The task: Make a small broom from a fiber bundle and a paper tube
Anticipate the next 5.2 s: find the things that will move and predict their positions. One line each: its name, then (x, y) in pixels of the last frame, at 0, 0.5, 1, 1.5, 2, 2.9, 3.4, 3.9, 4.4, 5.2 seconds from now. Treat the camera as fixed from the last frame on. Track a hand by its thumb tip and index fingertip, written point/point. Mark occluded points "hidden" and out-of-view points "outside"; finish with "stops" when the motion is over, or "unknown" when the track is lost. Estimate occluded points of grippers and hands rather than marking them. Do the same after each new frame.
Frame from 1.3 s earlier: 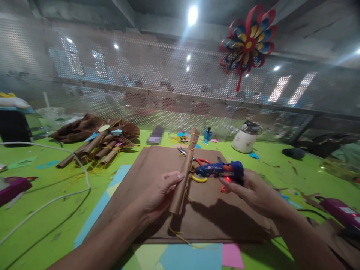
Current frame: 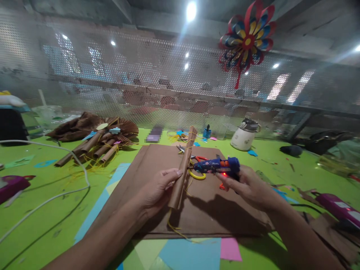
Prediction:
brown paper tube broom with yellow string: (183, 169) (183, 169) (182, 167) (181, 166) (180, 165) (177, 161) (182, 166) (182, 165) (185, 168) (200, 184)
blue hot glue gun: (219, 166) (220, 163) (218, 175) (216, 177) (216, 175) (219, 179) (223, 163) (224, 157) (206, 172) hidden
left hand: (184, 173)/(187, 177) (185, 174)/(187, 178) (183, 171)/(186, 177) (183, 170)/(186, 174) (182, 171)/(185, 172) (178, 167)/(184, 165) (183, 171)/(186, 174) (184, 171)/(183, 174) (188, 175)/(191, 178) (197, 193)/(205, 199)
right hand: (219, 176)/(222, 183) (219, 172)/(222, 178) (219, 187)/(218, 188) (217, 188)/(215, 189) (216, 187)/(215, 190) (219, 193)/(212, 186) (219, 174)/(221, 181) (218, 162)/(218, 158) (207, 177)/(205, 166) (204, 182)/(195, 180)

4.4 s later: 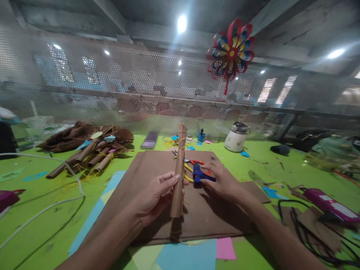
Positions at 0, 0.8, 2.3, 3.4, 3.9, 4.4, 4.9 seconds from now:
brown paper tube broom with yellow string: (179, 172) (192, 186) (195, 183) (193, 184) (191, 179) (191, 180) (186, 180)
blue hot glue gun: (200, 175) hidden (209, 175) stops
left hand: (182, 179)/(186, 181) (190, 194)/(198, 200) (191, 188)/(200, 191) (190, 185)/(199, 192) (189, 184)/(195, 186) (190, 185)/(193, 190) (187, 184)/(191, 188)
right hand: (202, 180)/(199, 170) (195, 184)/(188, 183) (199, 177)/(191, 177) (186, 193)/(181, 179) (190, 179)/(184, 185) (194, 173)/(189, 183) (184, 182)/(184, 187)

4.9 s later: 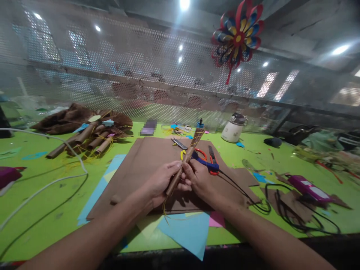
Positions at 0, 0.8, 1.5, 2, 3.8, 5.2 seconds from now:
brown paper tube broom with yellow string: (185, 162) (174, 156) (174, 127) (178, 138) (160, 183) (166, 170)
blue hot glue gun: (202, 161) (202, 161) (202, 161) (202, 161) (198, 160) (210, 152)
left hand: (185, 166)/(189, 169) (175, 156)/(179, 157) (179, 157)/(179, 152) (177, 154)/(173, 156) (173, 155)/(179, 154) (175, 149)/(181, 155)
right hand: (183, 164)/(183, 169) (188, 161)/(186, 163) (189, 160)/(186, 169) (197, 155)/(197, 163) (204, 165)/(199, 157) (212, 162)/(205, 163)

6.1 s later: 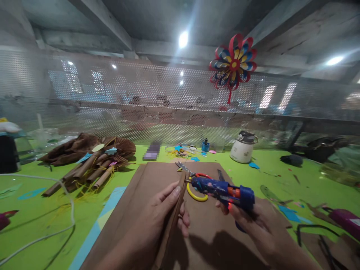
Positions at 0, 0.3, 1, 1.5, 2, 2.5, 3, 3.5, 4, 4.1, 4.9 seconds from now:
brown paper tube broom with yellow string: (172, 219) (172, 219) (174, 218) (173, 218) (177, 219) (172, 218) (175, 220) (171, 219) (169, 220) (170, 222) (184, 224)
blue hot glue gun: (225, 192) (226, 193) (229, 189) (228, 200) (230, 188) (227, 201) (229, 189) (225, 202) (222, 182) (219, 185) (206, 181)
left hand: (182, 190)/(190, 190) (182, 190)/(191, 191) (187, 189)/(193, 201) (185, 188)/(191, 194) (189, 192)/(192, 201) (184, 189)/(186, 201) (187, 192)/(191, 199) (182, 188)/(187, 192) (178, 190)/(184, 196) (180, 192)/(187, 199) (198, 205)/(203, 214)
right hand: (230, 208)/(217, 196) (230, 210)/(217, 196) (233, 206)/(220, 191) (232, 215)/(220, 203) (233, 202)/(223, 197) (230, 216)/(220, 209) (231, 202)/(223, 199) (228, 217)/(218, 210) (224, 193)/(219, 188) (221, 191)/(216, 184) (187, 205)/(191, 176)

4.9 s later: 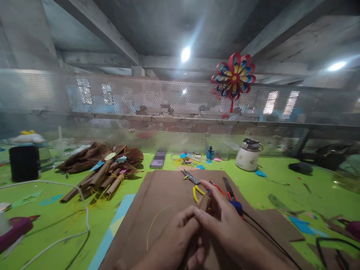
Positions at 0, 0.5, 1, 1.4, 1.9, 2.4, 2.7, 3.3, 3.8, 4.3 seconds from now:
brown paper tube broom with yellow string: (195, 229) (196, 237) (195, 238) (192, 238) (193, 244) (195, 235) (193, 232) (193, 248) (190, 259) (191, 244)
left hand: (207, 211)/(212, 221) (209, 215)/(213, 230) (207, 214)/(211, 225) (206, 215)/(207, 226) (209, 215)/(215, 226) (206, 218)/(212, 230) (204, 216)/(210, 222) (209, 219)/(213, 239) (209, 219)/(216, 232) (210, 221)/(214, 228)
right hand: (196, 210)/(199, 182) (203, 199)/(199, 196) (210, 197)/(201, 200) (211, 194)/(202, 196) (201, 209)/(198, 195) (214, 192)/(204, 190) (220, 183)/(209, 181) (210, 195)/(207, 180) (216, 188)/(209, 186) (221, 180)/(215, 180)

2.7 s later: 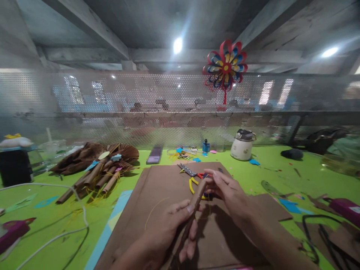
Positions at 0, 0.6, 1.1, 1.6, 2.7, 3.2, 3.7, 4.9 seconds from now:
brown paper tube broom with yellow string: (186, 222) (186, 237) (183, 247) (185, 233) (170, 184) (182, 173) (191, 190) (188, 214)
left hand: (196, 206)/(203, 212) (201, 208)/(204, 227) (201, 209)/(208, 220) (202, 211)/(206, 217) (179, 186)/(182, 188) (183, 193)/(186, 180) (188, 202)/(189, 204) (191, 204)/(200, 202)
right hand: (211, 174)/(202, 173) (202, 186)/(200, 172) (208, 179)/(202, 178) (214, 171)/(208, 171) (195, 215)/(189, 214) (189, 192)/(186, 186) (246, 140)/(244, 145) (202, 180)/(201, 182)

